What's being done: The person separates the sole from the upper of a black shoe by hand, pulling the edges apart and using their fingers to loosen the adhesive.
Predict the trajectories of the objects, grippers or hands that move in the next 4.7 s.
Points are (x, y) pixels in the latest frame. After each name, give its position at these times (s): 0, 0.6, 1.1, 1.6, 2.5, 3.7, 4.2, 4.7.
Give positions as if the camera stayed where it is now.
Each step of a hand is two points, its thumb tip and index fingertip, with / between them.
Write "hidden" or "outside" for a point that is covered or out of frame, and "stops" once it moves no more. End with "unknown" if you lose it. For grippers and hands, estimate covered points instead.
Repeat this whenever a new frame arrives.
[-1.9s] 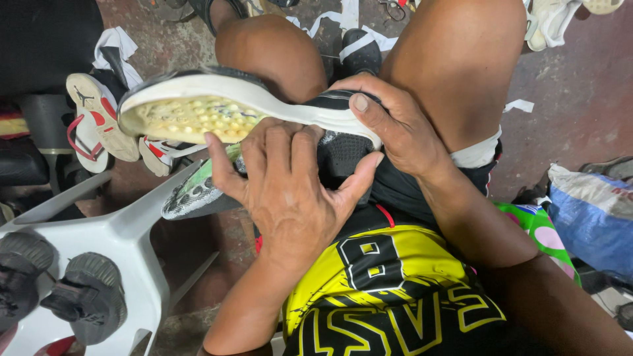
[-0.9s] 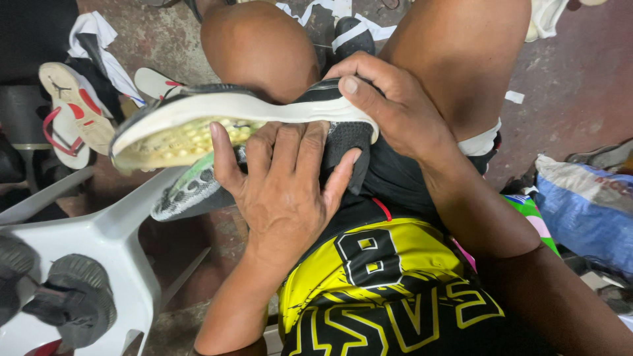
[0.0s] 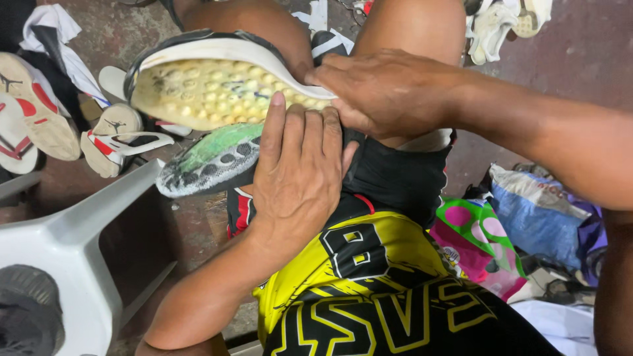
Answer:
black knit shoe upper with green underside: (252, 158) (260, 161) (258, 157) (252, 152) (303, 166) (279, 160) (382, 149) (354, 147)
white shoe sole with black tread: (235, 84) (252, 83) (263, 104) (271, 81) (285, 111) (277, 102) (456, 76) (400, 83)
left hand: (352, 144)/(326, 113) (335, 155)/(331, 155) (350, 155)/(331, 128) (334, 156)/(329, 147) (357, 176)/(325, 130) (379, 165)/(342, 127) (409, 117)/(377, 94) (372, 111)/(351, 90)
right hand: (341, 115)/(316, 86) (349, 123)/(326, 100) (353, 142)/(332, 97) (357, 129)/(343, 97) (370, 104)/(310, 101) (356, 92)/(303, 94) (515, 124)/outside (422, 103)/(361, 36)

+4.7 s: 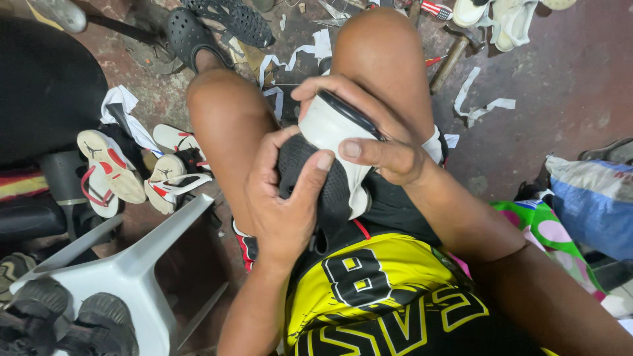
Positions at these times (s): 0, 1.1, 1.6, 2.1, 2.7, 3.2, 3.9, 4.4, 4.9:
black knit shoe upper with green underside: (316, 188) (330, 192) (338, 193) (320, 195) (338, 206) (308, 202) (316, 208) (304, 212) (314, 228)
white shoe sole with black tread: (338, 133) (344, 139) (341, 145) (339, 139) (331, 149) (322, 146) (312, 154) (302, 162) (328, 187)
left hand: (327, 156)/(310, 138) (362, 170)/(322, 158) (362, 175)/(323, 186) (335, 180)/(325, 159) (338, 195)/(316, 183) (310, 189)/(299, 164) (316, 194)/(295, 183) (294, 198)/(283, 185) (312, 208)/(300, 199)
right hand: (348, 153)/(305, 96) (340, 133)/(321, 124) (337, 129)/(322, 118) (332, 135)/(317, 120) (318, 134)/(309, 128) (320, 159)/(290, 109) (320, 133)/(277, 120) (320, 175)/(277, 119) (328, 114)/(289, 135)

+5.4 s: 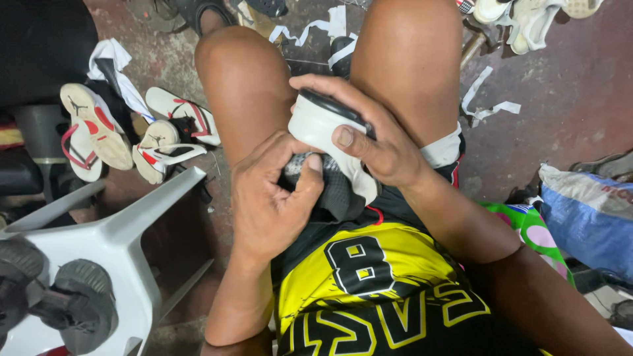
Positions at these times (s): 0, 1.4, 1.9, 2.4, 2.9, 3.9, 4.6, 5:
black knit shoe upper with green underside: (326, 186) (328, 199) (250, 225) (217, 243) (256, 178) (250, 86) (280, 95) (306, 116)
white shoe sole with black tread: (331, 133) (330, 131) (383, 113) (345, 92) (259, 74) stops
left hand: (320, 163)/(318, 148) (336, 214)/(331, 180) (212, 262)/(206, 221) (28, 215)/(106, 193) (113, 111)/(185, 64) (282, 107)/(247, 84) (251, 93)/(277, 74) (278, 102)/(320, 80)
right hand: (335, 139)/(300, 85) (342, 155)/(328, 104) (459, 71)/(369, 65) (373, 44)/(347, 22) (295, 181)/(282, 140) (309, 121)/(305, 84) (302, 141)/(297, 111) (360, 64)/(332, 54)

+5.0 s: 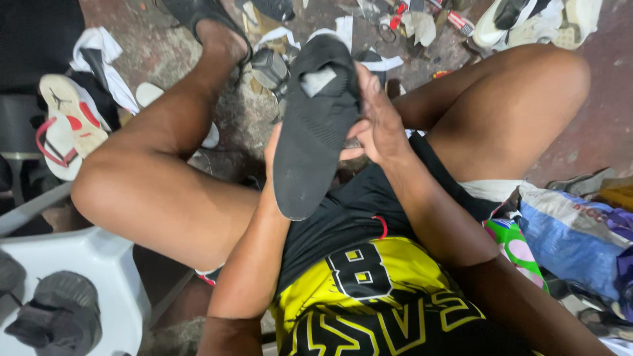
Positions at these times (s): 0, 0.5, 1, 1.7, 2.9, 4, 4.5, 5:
black knit shoe upper with green underside: (315, 129) (344, 120) (334, 94) (319, 114) (287, 76) (293, 127) (297, 121) (300, 131)
left hand: (288, 112)/(332, 93) (304, 115)/(343, 115) (318, 119)/(307, 87) (300, 108)/(304, 99) (267, 114)/(264, 93) (285, 136)/(269, 106) (302, 149)/(287, 125) (316, 159)/(292, 118)
right hand: (377, 82)/(344, 67) (383, 78)/(362, 58) (397, 76)/(356, 38) (328, 106)/(328, 68) (322, 117)/(315, 81) (310, 138)/(309, 101) (316, 134)/(316, 96) (312, 128)/(317, 94)

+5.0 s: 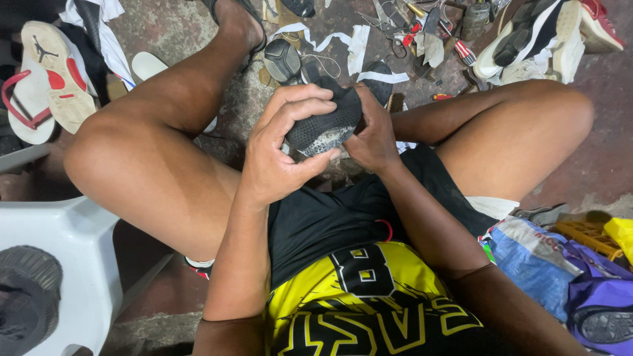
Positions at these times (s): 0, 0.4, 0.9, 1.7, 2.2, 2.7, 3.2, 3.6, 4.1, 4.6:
black knit shoe upper with green underside: (321, 124) (322, 125) (327, 133) (278, 105) (411, 59) (454, 41) (449, 56) (436, 58) (486, 72) (562, 85)
white shoe sole with black tread: (291, 67) (291, 67) (291, 67) (291, 67) (291, 67) (291, 67) (306, 38) (312, 52) (450, 15) hidden
left hand: (338, 154)/(328, 108) (347, 166)/(333, 116) (344, 174)/(329, 127) (357, 155)/(380, 117) (287, 61)/(280, 38) (287, 71)/(269, 73) (303, 48)/(254, 53) (296, 54)/(255, 51) (313, 74)/(274, 13) (360, 117)/(375, 79)
right hand: (327, 124)/(339, 91) (321, 134)/(337, 90) (322, 144)/(336, 98) (372, 99)/(363, 122) (434, 103)/(429, 73) (465, 85)/(463, 69) (463, 101)/(462, 86) (460, 96)/(452, 89) (492, 122)/(445, 75) (538, 159)/(500, 69)

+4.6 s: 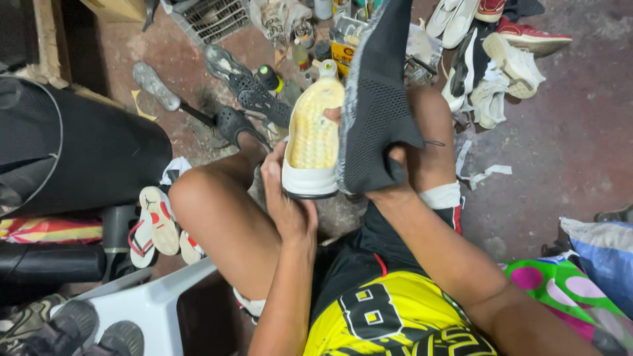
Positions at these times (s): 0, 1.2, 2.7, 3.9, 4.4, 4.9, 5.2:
black knit shoe upper with green underside: (378, 99) (273, 84) (304, 90) (297, 149) (269, 160) (277, 155) (285, 152)
white shoe sole with black tread: (316, 136) (236, 94) (225, 105) (241, 133) (276, 76) (304, 86) (314, 88)
left hand: (275, 167)/(288, 143) (268, 138)/(283, 108) (297, 145)/(290, 110) (255, 165)/(295, 128) (251, 164)/(295, 130) (255, 154)/(296, 129) (248, 153)/(281, 129)
right hand: (385, 145)/(349, 106) (313, 144)/(316, 98) (333, 167)/(351, 143) (310, 150)/(310, 123) (310, 178)/(300, 142) (313, 157)/(318, 122) (322, 147)/(319, 133)

